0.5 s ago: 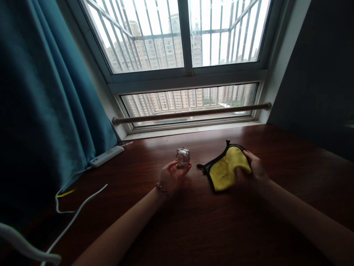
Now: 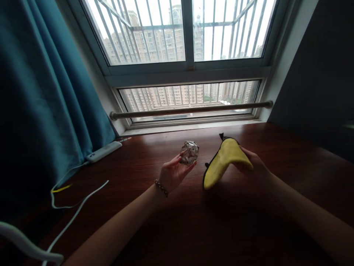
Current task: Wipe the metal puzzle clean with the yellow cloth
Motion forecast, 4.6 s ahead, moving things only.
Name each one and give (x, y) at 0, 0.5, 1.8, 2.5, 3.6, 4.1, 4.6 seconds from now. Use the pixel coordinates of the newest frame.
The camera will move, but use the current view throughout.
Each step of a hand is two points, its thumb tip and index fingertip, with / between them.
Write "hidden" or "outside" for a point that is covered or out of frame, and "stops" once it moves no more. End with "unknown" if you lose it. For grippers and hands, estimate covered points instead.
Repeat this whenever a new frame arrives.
yellow cloth with black trim: (226, 158) (218, 170) (202, 170) (203, 165) (199, 167) stops
shiny metal puzzle: (189, 152) (197, 164) (192, 166) (199, 170) (196, 172) (200, 177) (200, 178)
left hand: (181, 158)/(185, 152) (191, 168)/(195, 160) (196, 173)/(191, 159) (196, 173)/(199, 167) (193, 168)/(201, 171) (206, 191)/(201, 174) (203, 183)/(201, 173)
right hand: (237, 151)/(232, 150) (230, 152)/(233, 154) (212, 161)/(207, 157) (210, 176)/(206, 162) (210, 181)/(204, 166) (214, 171)/(206, 164) (210, 175)/(203, 169)

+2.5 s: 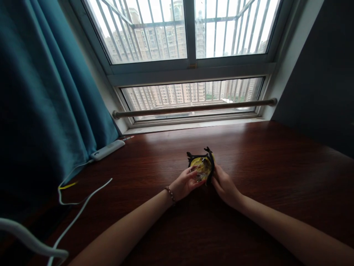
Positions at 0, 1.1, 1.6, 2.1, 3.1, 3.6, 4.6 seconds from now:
shiny metal puzzle: (201, 169) (198, 171) (202, 176) stops
left hand: (198, 172)/(201, 165) (195, 167)/(203, 170) (208, 190)/(203, 173) (205, 182)/(203, 171) (199, 168)/(208, 173) (196, 170)/(203, 186) (192, 166)/(212, 183)
right hand: (212, 175)/(208, 161) (212, 180)/(206, 165) (216, 170)/(208, 163) (212, 174)/(205, 168) (211, 177)/(206, 164) (216, 166)/(206, 166) (217, 169)/(205, 168)

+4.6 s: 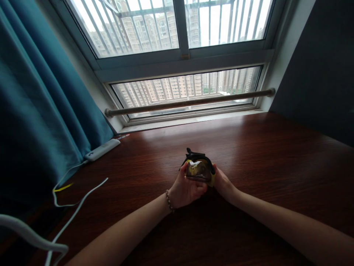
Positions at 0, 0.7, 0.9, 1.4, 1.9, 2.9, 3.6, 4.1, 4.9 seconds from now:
yellow cloth with black trim: (202, 164) (199, 166) (198, 166) (202, 163) (198, 167) (203, 164) (195, 165) (199, 164) (201, 173)
shiny metal puzzle: (199, 171) (200, 177) (197, 178) (199, 170) (195, 178) (197, 169) (198, 172) (198, 174) (186, 167)
left hand: (187, 162)/(208, 178) (202, 171)/(205, 175) (196, 167)/(203, 173) (187, 162)/(207, 183) (192, 166)/(206, 179) (190, 169)/(203, 167) unknown
right hand: (213, 165)/(201, 164) (209, 173)/(204, 163) (204, 182)/(200, 164) (213, 167)/(205, 160) (204, 184)/(199, 165) (209, 166)/(204, 168) (204, 182)/(195, 167) (206, 169)/(201, 168) (206, 174)/(203, 179)

